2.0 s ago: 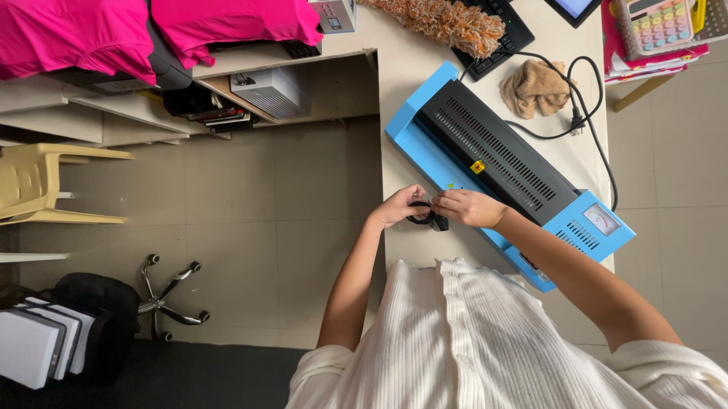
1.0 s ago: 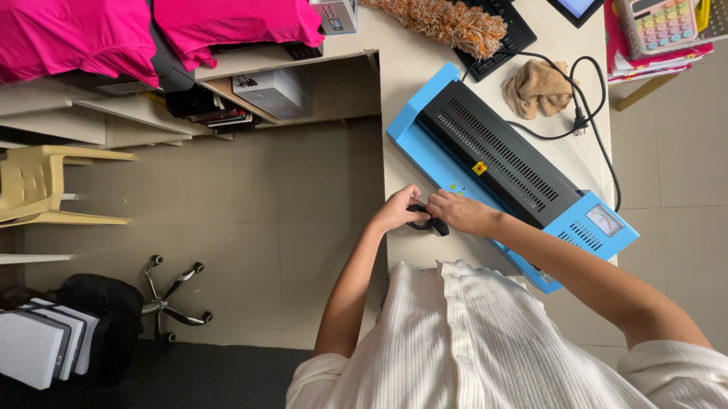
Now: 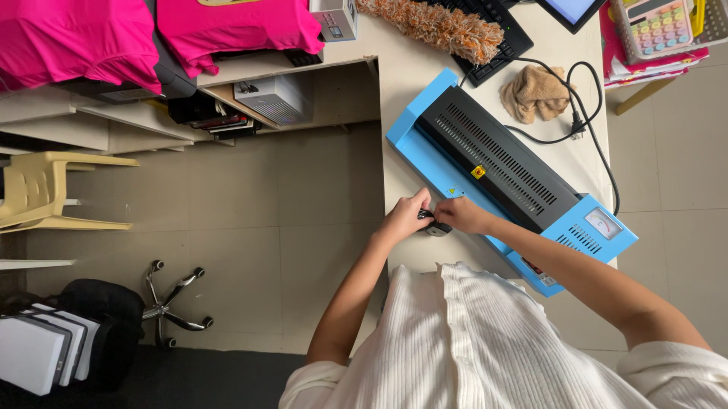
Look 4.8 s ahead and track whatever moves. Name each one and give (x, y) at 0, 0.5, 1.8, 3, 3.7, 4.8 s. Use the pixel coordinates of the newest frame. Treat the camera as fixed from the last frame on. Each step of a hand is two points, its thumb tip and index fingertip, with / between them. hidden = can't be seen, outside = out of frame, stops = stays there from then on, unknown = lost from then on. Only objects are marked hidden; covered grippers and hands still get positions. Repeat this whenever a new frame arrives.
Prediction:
right hand: (438, 218)/(437, 218) (446, 202)/(438, 197) (437, 207)/(441, 216) (442, 219)/(440, 213) (449, 196)/(447, 209) (443, 205)/(443, 215)

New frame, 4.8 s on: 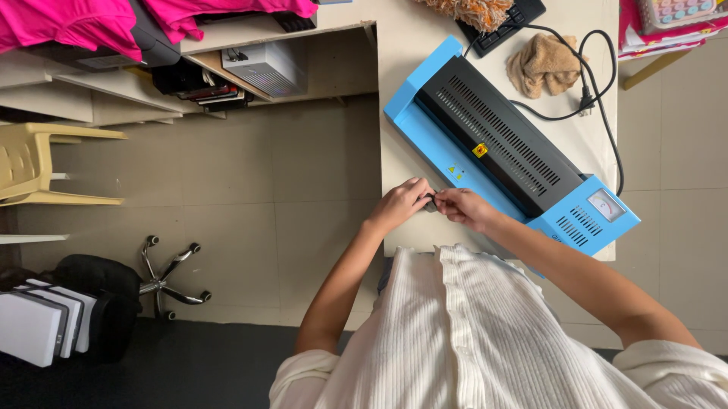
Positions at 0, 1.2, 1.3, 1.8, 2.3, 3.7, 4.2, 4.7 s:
left hand: (428, 199)/(421, 191) (430, 198)/(417, 185) (431, 197)/(416, 186) (432, 195)/(419, 189) (432, 197)/(418, 184) (446, 205)/(442, 202) (439, 195)/(438, 190) (436, 204)/(436, 199)
right hand: (440, 193)/(440, 203) (441, 203)/(440, 195) (440, 199)/(441, 195) (447, 191)/(443, 204) (447, 199)/(445, 190) (454, 201)/(450, 207) (448, 199)/(446, 191) (455, 207)/(444, 197)

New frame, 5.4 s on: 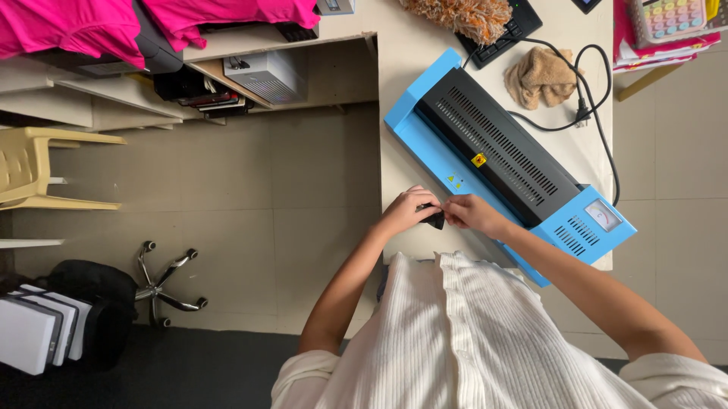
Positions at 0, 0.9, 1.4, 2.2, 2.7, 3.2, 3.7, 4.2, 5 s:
right hand: (446, 205)/(446, 217) (445, 216)/(438, 210) (452, 200)/(448, 206) (454, 213)/(447, 204) (444, 208)/(447, 204) (450, 201)/(446, 212) (452, 202)/(447, 205) stops

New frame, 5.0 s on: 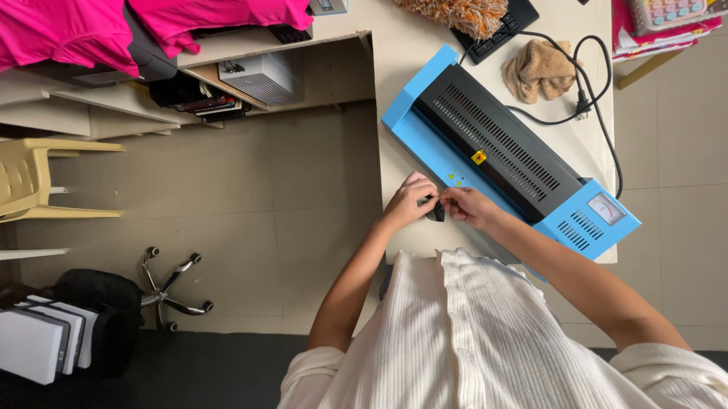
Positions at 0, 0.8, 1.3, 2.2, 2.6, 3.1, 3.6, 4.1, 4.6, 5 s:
black computer mouse with coiled cord: (436, 210) (433, 208) (434, 209) (435, 207) (436, 206) (433, 202) (424, 199) (424, 201) (434, 196) (436, 198)
left hand: (435, 199)/(432, 196) (433, 198)/(431, 193) (435, 195)/(434, 191) (435, 196)/(432, 191) (435, 194)/(431, 191) (431, 191)/(429, 189) (412, 174)/(412, 172) (405, 181)/(406, 174) (410, 186)/(408, 180) (415, 186)/(412, 180)
right hand: (445, 194)/(445, 201) (439, 201)/(442, 196) (445, 191)/(444, 198) (442, 198)/(444, 192) (443, 189)/(444, 197) (445, 189)/(444, 190) (437, 205)/(436, 203) (425, 220)/(424, 214) (441, 213)/(434, 205) (431, 228)/(430, 225)

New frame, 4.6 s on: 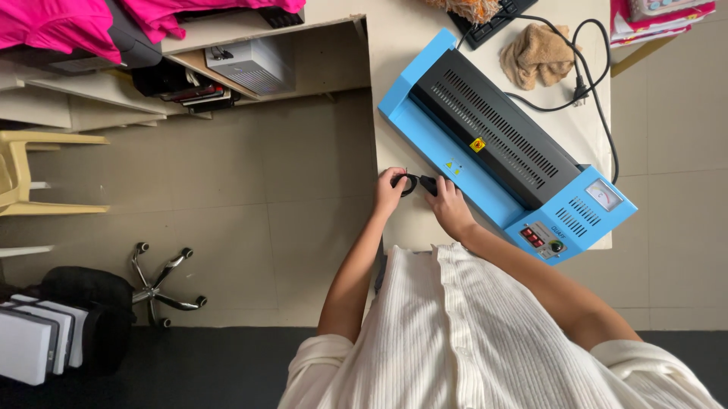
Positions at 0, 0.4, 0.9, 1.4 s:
black computer mouse with coiled cord: (430, 186) (432, 188) (447, 194) (456, 185)
left hand: (406, 177)/(404, 170) (410, 176)/(408, 171) (401, 188)/(403, 179) (390, 186)/(395, 182)
right hand: (437, 203)/(430, 195) (427, 218)/(426, 216) (432, 208)/(438, 205) (429, 199)/(431, 193)

